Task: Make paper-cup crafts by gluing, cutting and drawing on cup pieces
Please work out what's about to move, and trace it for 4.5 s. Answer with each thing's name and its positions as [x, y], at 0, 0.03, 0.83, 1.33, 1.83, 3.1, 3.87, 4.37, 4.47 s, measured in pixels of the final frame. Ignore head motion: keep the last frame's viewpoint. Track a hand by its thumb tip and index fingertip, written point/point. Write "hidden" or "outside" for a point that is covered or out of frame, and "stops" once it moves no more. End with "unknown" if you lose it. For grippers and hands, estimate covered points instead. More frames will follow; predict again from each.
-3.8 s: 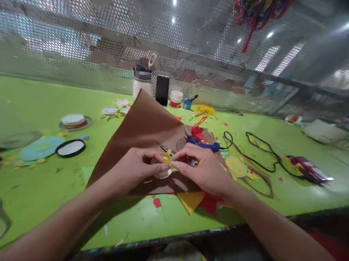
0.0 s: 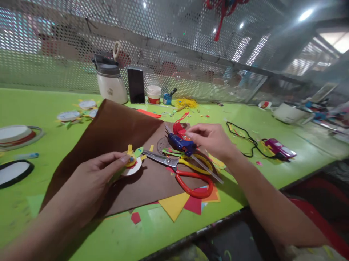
paper-cup turtle craft: [132, 162] [132, 162] [126, 162] [125, 161] [125, 161] [131, 159] [116, 155] [114, 147] [115, 148]
small yellow paper piece: hidden hidden hidden hidden hidden [134, 169] [118, 156] [115, 150] [116, 151]
left hand: [139, 158]/[136, 166] [139, 159]/[137, 166] [133, 159]/[133, 165] [132, 159]/[132, 162] [131, 154]/[129, 161] [136, 165]/[137, 163] [121, 150]/[122, 151] [113, 147]/[117, 146] [112, 148]/[116, 146]
right hand: [187, 135]/[185, 137] [182, 138]/[181, 140] [152, 149]/[152, 149] [154, 150]/[156, 150] [152, 151]/[155, 153] [140, 168]/[137, 173] [161, 157]/[164, 163] [185, 136]/[182, 139] [186, 138]/[181, 139]

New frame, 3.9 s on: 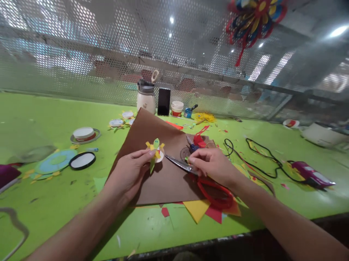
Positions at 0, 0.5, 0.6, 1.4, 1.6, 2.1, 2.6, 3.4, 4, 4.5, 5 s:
paper-cup turtle craft: [156, 154] [151, 148] [152, 149] [154, 151] [156, 151] [158, 152] [161, 153] [161, 154] [164, 154] [174, 161] [177, 168]
blue hot glue gun: [195, 149] [195, 149] [195, 149] [215, 145] [209, 147] [187, 155] [193, 154] [201, 150] [204, 140] [201, 145] [199, 147]
small yellow paper piece: [158, 155] [152, 150] [152, 151] [156, 155] [158, 157] [160, 158] [163, 158] [163, 161] [164, 159] [172, 166] [176, 172]
left hand: [161, 151]/[160, 152] [151, 148]/[153, 148] [150, 149]/[153, 147] [156, 152]/[158, 152] [160, 153]/[160, 154] [162, 157]/[164, 158] [164, 158]/[165, 159] [165, 157]/[164, 156] [167, 155]/[165, 154] [176, 162]/[175, 160] [179, 165]/[183, 166]
right hand: [188, 160]/[191, 166] [206, 146]/[203, 148] [207, 148]/[202, 149] [217, 157]/[209, 149] [214, 161]/[204, 162] [192, 164]/[190, 169] [196, 165]/[191, 168] [203, 164]/[198, 169] [198, 152]/[198, 161] [185, 158]/[185, 162] unknown

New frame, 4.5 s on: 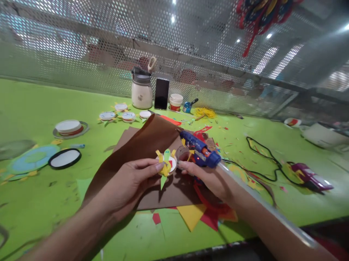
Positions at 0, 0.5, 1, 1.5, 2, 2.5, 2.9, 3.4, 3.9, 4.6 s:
paper-cup turtle craft: [168, 165] [171, 172] [173, 173] [162, 163] [154, 158] [157, 160] [158, 161] [159, 162] [159, 162] [156, 160]
blue hot glue gun: [201, 149] [198, 150] [194, 152] [203, 152] [199, 169] [189, 169] [188, 170] [189, 170] [190, 171] [195, 171]
small yellow paper piece: [166, 170] [170, 177] [172, 181] [162, 170] [156, 166] hidden hidden hidden hidden hidden
left hand: [170, 166]/[169, 163] [174, 170]/[179, 171] [176, 174]/[183, 175] [166, 164]/[166, 166] [158, 159]/[161, 163] [161, 163]/[163, 166] [162, 165]/[163, 168] [162, 165]/[164, 168] [161, 167]/[164, 168] [160, 163]/[162, 165]

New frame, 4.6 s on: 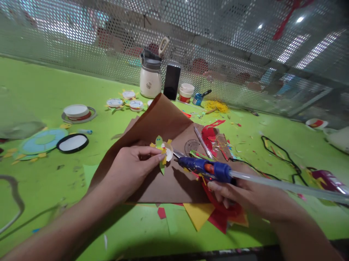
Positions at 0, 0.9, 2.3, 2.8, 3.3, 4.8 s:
blue hot glue gun: [207, 169] [205, 171] [212, 161] [200, 144] [194, 133] [195, 138]
left hand: [168, 156]/[169, 158] [168, 159]/[173, 163] [167, 155]/[169, 159] [168, 152]/[167, 155] [168, 151]/[166, 151] [173, 158]/[170, 156]
right hand: [206, 183]/[212, 193] [203, 184]/[212, 191] [206, 176]/[207, 172] [205, 156]/[201, 146] [195, 140]/[198, 135] [171, 162]/[169, 164]

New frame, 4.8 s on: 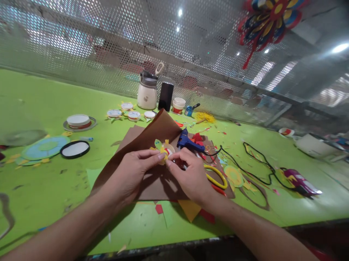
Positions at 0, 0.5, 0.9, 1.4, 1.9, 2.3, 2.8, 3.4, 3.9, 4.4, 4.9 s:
paper-cup turtle craft: [165, 153] [163, 152] [165, 155] [166, 154] [166, 154] [166, 155] [166, 155] [166, 154] [166, 154] [164, 153] [167, 161]
small yellow paper piece: [165, 158] [174, 160] [171, 161] [171, 163] hidden hidden hidden hidden hidden [171, 160] [174, 169]
left hand: [170, 157]/[167, 156] [166, 157]/[167, 157] [167, 161]/[171, 162] [166, 162]/[173, 162] [167, 162]/[172, 164] [167, 163]/[172, 166] [167, 162]/[172, 164] [167, 162]/[173, 165] [167, 161]/[173, 165] [168, 159]/[170, 162] [172, 162]/[168, 165]
right hand: [168, 162]/[167, 164] [177, 162]/[178, 167] [174, 163]/[176, 169] [174, 165]/[177, 170] [173, 165]/[176, 170] [173, 166]/[178, 171] [173, 166]/[177, 170] [174, 162]/[176, 168] [174, 163]/[175, 168] [183, 153]/[181, 159] [184, 150]/[187, 160]

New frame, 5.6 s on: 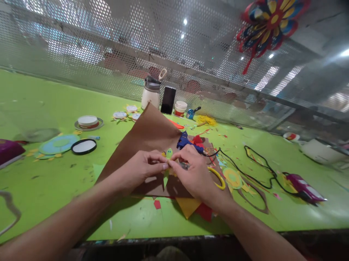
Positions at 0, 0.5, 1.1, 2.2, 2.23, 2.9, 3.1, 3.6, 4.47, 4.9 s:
paper-cup turtle craft: [168, 162] [168, 162] [167, 161] [166, 165] [166, 165] [163, 156] [161, 153] [158, 151] [155, 147] [156, 148]
small yellow paper piece: [176, 160] [179, 155] [174, 161] [172, 167] [172, 167] [168, 164] [166, 165] [164, 166] [163, 166] [166, 166]
left hand: [175, 167]/[173, 169] [168, 168]/[170, 162] [170, 161]/[168, 163] [174, 166]/[170, 164] [173, 166]/[169, 164] [167, 157]/[169, 155] [164, 153]/[164, 152] [161, 151]/[161, 150] [156, 148]/[159, 146] [157, 150]/[158, 148]
right hand: [170, 160]/[170, 164] [183, 153]/[182, 156] [174, 159]/[175, 162] [172, 163]/[174, 164] [172, 163]/[174, 164] [175, 166]/[168, 166] [175, 171]/[167, 167] [171, 175]/[162, 170] [171, 172]/[162, 169] [170, 170]/[162, 164]

